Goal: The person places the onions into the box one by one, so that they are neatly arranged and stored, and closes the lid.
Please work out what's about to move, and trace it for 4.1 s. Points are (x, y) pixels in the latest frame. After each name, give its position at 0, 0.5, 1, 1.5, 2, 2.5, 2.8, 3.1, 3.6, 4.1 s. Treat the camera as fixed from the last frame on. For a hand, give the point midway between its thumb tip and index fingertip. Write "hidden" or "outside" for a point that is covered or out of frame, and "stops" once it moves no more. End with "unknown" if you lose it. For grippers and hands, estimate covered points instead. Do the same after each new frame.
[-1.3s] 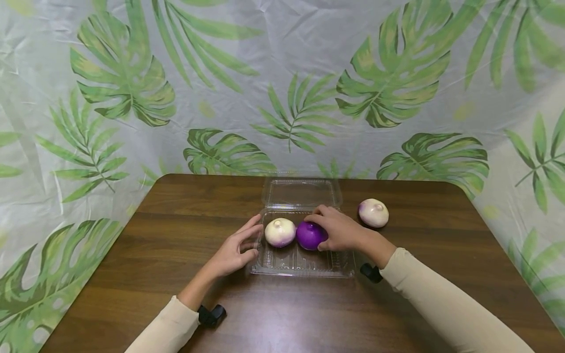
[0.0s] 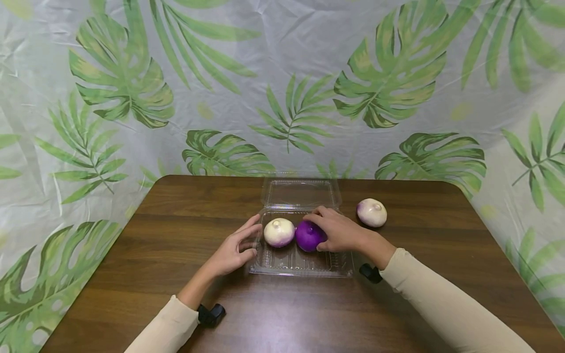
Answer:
right hand: (314, 232) (329, 223) (359, 213) (373, 213) (378, 212) (379, 211) (375, 213) (373, 210) stops

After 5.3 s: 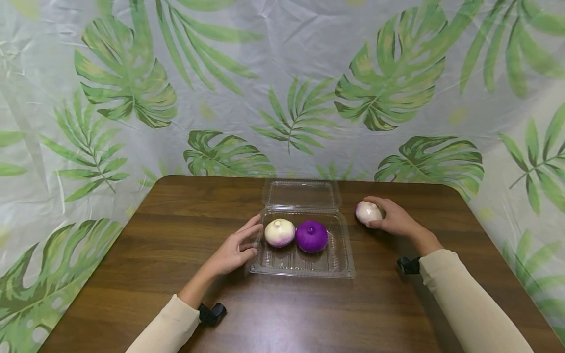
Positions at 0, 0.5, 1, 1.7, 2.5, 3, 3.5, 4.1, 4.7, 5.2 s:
white onion with purple patches: (369, 214) (371, 212) (373, 210) (374, 203) (374, 209) (367, 215) (356, 219) (334, 223) (311, 237) (301, 246)
right hand: (368, 211) (370, 210) (373, 208) (374, 203) (374, 209) (367, 216) (356, 220) (335, 222) (312, 236) (302, 244)

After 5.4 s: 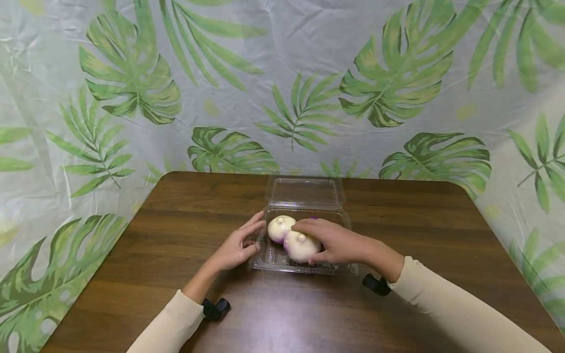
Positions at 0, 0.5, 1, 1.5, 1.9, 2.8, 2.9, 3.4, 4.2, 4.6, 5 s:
purple onion: (316, 231) (320, 231) (328, 232) stops
right hand: (304, 244) (304, 246) (307, 247) (308, 249) (308, 250) (307, 248) (309, 246) (352, 234) (375, 234) (366, 212) (356, 197)

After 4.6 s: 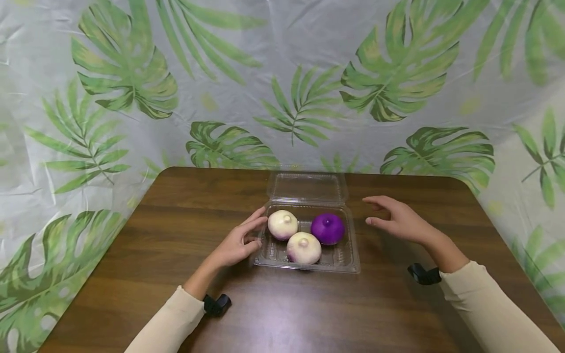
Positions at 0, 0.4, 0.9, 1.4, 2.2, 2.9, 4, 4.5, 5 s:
right hand: (368, 209) (357, 193) (355, 180) (351, 181) (346, 181) (346, 181) (349, 175) stops

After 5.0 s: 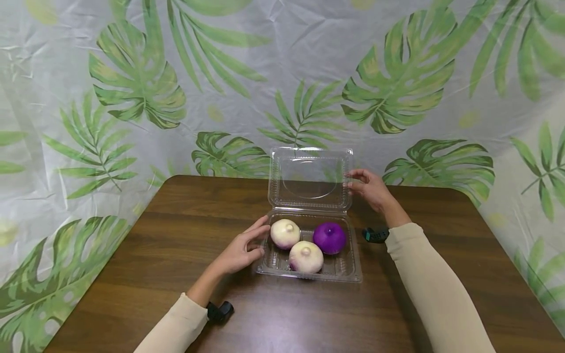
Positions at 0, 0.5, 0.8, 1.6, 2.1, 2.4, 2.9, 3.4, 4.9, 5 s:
left hand: (271, 238) (270, 234) (267, 224) (263, 182) (274, 176) (274, 176) (276, 173) (277, 170) (274, 176) (274, 177)
right hand: (351, 180) (352, 179) (352, 179) (350, 178) (350, 177) (352, 177) (354, 174) (357, 169) (360, 172) (360, 173)

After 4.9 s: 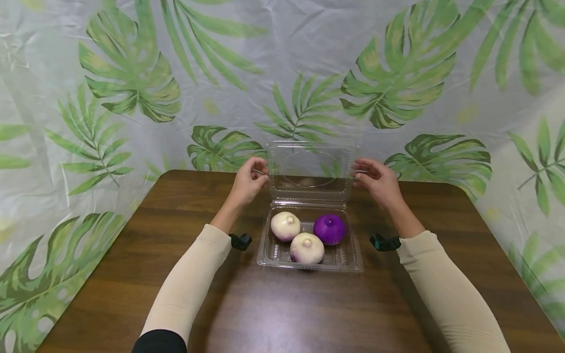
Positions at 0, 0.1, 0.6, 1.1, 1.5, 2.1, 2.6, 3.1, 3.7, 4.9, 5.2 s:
left hand: (272, 172) (272, 173) (271, 176) (271, 171) (273, 176) (273, 181) (270, 179) (269, 189) (270, 212) (269, 231) (270, 235)
right hand: (358, 168) (358, 168) (361, 169) (362, 165) (366, 165) (369, 174) (369, 186) (370, 195) (367, 217) (360, 238) (360, 243)

